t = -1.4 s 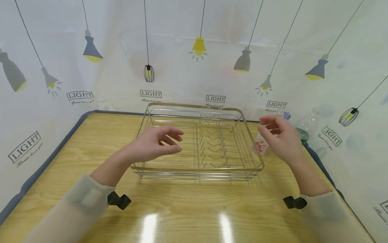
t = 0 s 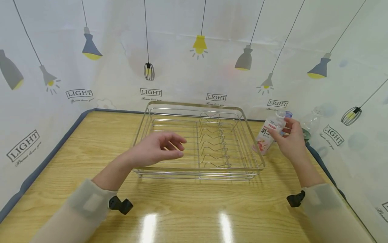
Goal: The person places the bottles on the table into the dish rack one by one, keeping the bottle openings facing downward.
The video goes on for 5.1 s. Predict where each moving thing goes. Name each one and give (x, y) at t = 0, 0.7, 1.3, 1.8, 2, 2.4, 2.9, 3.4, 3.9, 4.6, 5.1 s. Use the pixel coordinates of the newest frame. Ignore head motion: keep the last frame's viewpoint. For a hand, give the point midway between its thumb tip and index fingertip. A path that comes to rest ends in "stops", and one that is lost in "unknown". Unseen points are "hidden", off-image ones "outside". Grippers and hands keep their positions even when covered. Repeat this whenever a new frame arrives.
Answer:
peach tea bottle with pink and white label: (269, 133) (279, 126) (270, 118) (244, 117) (234, 117) (216, 122) (208, 131) (206, 135) (199, 131) (199, 128) (201, 127)
left hand: (185, 148) (187, 147) (189, 142) (196, 133) (199, 129) (199, 123) (198, 124) (197, 125) (187, 124) (182, 124) (180, 123)
right hand: (274, 122) (280, 114) (269, 103) (242, 102) (232, 103) (214, 108) (204, 116) (202, 123) (209, 128) (215, 133) (218, 131)

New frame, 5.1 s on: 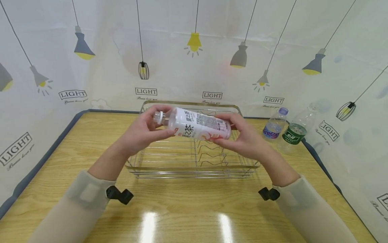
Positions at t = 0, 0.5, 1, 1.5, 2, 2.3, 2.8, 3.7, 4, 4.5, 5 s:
peach tea bottle with pink and white label: (195, 125) (198, 126) (195, 133) (193, 135) (195, 131) (197, 127) (189, 120) (192, 122) (193, 123) (194, 121) (197, 118)
left hand: (175, 122) (174, 123) (183, 129) (189, 133) (191, 131) (192, 127) (187, 117) (188, 118) (189, 119) (183, 121) (160, 130)
right hand: (214, 129) (218, 127) (215, 128) (211, 127) (214, 118) (215, 114) (209, 114) (198, 115) (198, 115) (199, 114) (203, 111)

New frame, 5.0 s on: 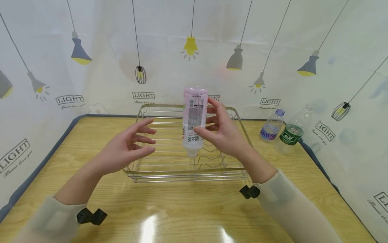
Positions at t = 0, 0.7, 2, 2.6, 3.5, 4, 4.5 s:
peach tea bottle with pink and white label: (194, 121) (196, 119) (170, 86) (162, 88) (154, 105) (153, 108) (152, 110)
left hand: (158, 133) (132, 151) stops
right hand: (200, 114) (202, 112) (177, 82) (169, 83) (161, 99) (160, 101) (159, 103)

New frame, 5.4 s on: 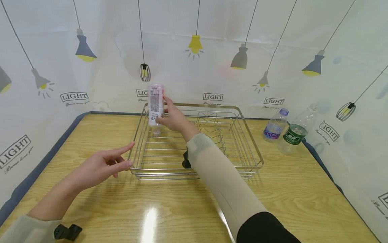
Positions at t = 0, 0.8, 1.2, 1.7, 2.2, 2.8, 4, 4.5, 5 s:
right hand: (162, 108) (161, 112) (161, 113) (162, 112) (162, 111) (165, 105) (203, 100) (232, 112) (279, 110)

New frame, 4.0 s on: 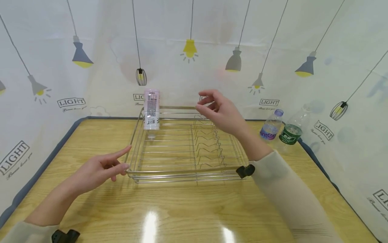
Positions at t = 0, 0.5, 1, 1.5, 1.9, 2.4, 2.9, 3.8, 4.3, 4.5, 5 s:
clear bottle with green label: (294, 130) (294, 130) (294, 130) (294, 130) (294, 130) (294, 130) (291, 129) (281, 112) (264, 109) (250, 111) (229, 114)
left hand: (133, 154) (133, 154) (133, 154) (133, 154) (133, 154) (133, 154) (133, 154) (130, 151) (132, 144) (138, 142) (159, 141)
right hand: (198, 102) (227, 113) (273, 111) (310, 112) (305, 115) (297, 120) (293, 120) (288, 103) (270, 99) (256, 101) (234, 106)

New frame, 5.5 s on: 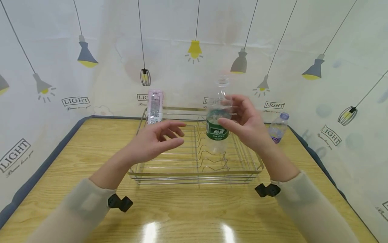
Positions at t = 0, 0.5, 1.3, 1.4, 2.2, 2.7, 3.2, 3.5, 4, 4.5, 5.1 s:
clear bottle with green label: (218, 117) (209, 126) (202, 132) (201, 133) (195, 127) (195, 128) (196, 128) (193, 134) (191, 137) (184, 122) (184, 123)
left hand: (186, 133) (196, 118) (193, 119) (190, 120) (174, 123) (171, 126) (174, 129) (183, 133) (189, 137) (181, 124) (182, 122)
right hand: (221, 111) (210, 117) (202, 125) (203, 126) (216, 130) (219, 129) (221, 126) (217, 129) (215, 126) (214, 121) (201, 121)

